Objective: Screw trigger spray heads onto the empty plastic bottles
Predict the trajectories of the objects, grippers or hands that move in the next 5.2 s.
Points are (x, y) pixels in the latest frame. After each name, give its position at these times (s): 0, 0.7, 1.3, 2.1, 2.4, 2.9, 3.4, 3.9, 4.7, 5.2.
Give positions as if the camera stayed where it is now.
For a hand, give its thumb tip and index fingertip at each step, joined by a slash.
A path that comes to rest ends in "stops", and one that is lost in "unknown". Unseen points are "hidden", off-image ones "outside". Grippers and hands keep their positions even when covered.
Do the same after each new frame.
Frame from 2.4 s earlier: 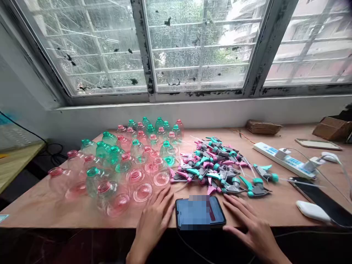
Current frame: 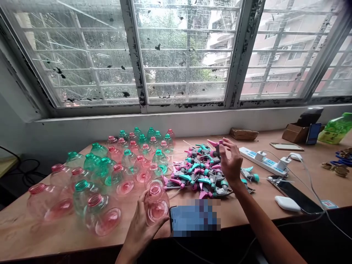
clear pink plastic bottle: (157, 204) (162, 204) (169, 194) (183, 193) (182, 192) (185, 192) (187, 192) (188, 192) (184, 194) (184, 194)
pink and grey trigger spray head: (219, 147) (220, 180) (225, 168) (217, 192) (217, 194) (221, 195) (222, 193) (222, 191) (219, 194) (219, 194)
left hand: (164, 212)/(148, 188) (166, 211)/(156, 189) (175, 205)/(166, 181) (182, 204)/(167, 178) (183, 203)/(170, 180) (183, 206)/(168, 178) (183, 207)/(168, 179) (180, 202)/(172, 180) (178, 204)/(167, 180) (180, 207)/(168, 181)
right hand: (222, 146)/(220, 144) (231, 181)/(224, 171) (239, 164)/(233, 162) (202, 199)/(202, 189) (203, 196)/(200, 188) (205, 198)/(205, 194) (208, 194)/(207, 195) (210, 192)/(210, 195) (206, 195)/(204, 200) (206, 196)/(204, 199)

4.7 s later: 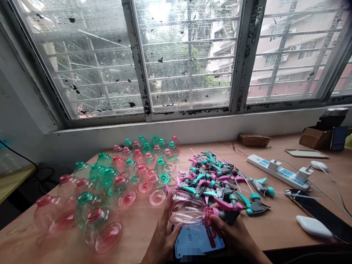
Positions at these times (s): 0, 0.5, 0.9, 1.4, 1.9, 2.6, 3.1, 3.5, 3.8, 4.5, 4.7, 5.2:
pink and grey trigger spray head: (227, 212) (228, 211) (227, 211) (228, 211) (229, 211) (229, 209) (228, 205) stops
left hand: (181, 221)/(170, 192) (183, 225)/(172, 194) (190, 235)/(173, 191) (186, 235)/(169, 193) (187, 231)/(172, 192) (188, 230)/(171, 193) (187, 226)/(174, 193) (186, 224)/(173, 192) (187, 228)/(175, 193) (187, 232)/(171, 193) stops
right hand: (212, 213)/(210, 217) (212, 213)/(210, 217) (211, 213)/(210, 214) (211, 213)/(210, 214) (213, 212)/(210, 212) (214, 209)/(212, 209) (214, 207)/(214, 208) (215, 204)/(218, 212) (214, 206)/(216, 212) (214, 208)/(214, 211) stops

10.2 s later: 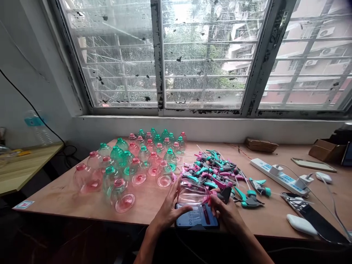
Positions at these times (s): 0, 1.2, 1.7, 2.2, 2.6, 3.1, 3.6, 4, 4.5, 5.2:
left hand: (192, 208)/(180, 175) (190, 204)/(180, 175) (189, 204)/(178, 175) (188, 205)/(177, 177) (189, 209)/(179, 176) (189, 207)/(180, 176) (186, 199)/(180, 176) (189, 203)/(180, 176) (188, 203)/(179, 175) (185, 201)/(181, 176)

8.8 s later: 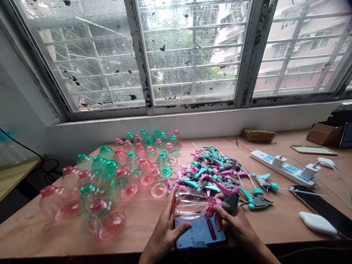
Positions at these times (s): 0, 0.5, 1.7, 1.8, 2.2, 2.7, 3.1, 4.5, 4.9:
clear pink plastic bottle: (191, 205) (190, 206) (192, 204) (192, 204) (191, 201) (189, 203) (187, 209) (195, 135) (194, 135)
pink and grey trigger spray head: (229, 202) (228, 202) (229, 201) (231, 202) (231, 202) (227, 210) (229, 223) (196, 125) (194, 123)
left hand: (188, 223)/(173, 186) (182, 219)/(172, 185) (184, 219)/(175, 189) (187, 225)/(173, 187) (186, 224)/(171, 186) (183, 222)/(171, 185) (185, 230)/(173, 186) unknown
right hand: (214, 204)/(213, 201) (214, 207)/(213, 204) (217, 205)/(216, 204) (215, 206)/(215, 205) (216, 206)/(215, 207) (212, 212)/(212, 206) (210, 219)/(210, 212) (195, 127)/(199, 127) (192, 130)/(200, 120)

